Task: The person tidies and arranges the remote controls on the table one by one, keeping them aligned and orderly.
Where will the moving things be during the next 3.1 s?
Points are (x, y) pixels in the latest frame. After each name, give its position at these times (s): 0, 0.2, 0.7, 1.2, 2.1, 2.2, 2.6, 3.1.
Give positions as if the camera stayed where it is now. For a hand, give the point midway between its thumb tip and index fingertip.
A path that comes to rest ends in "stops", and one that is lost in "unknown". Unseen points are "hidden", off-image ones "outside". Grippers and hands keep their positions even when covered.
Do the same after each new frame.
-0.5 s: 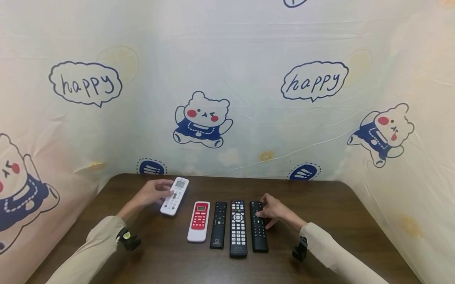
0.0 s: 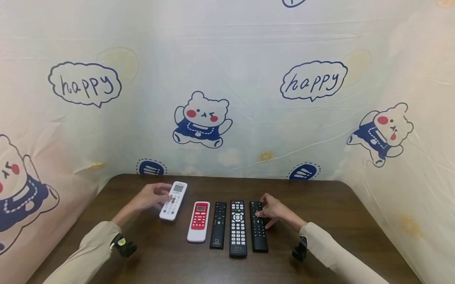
white remote control: (173, 200) (173, 204) (174, 209) (174, 215) (175, 217) stops
left hand: (164, 193) (164, 195) (164, 201) (165, 207) (165, 210) stops

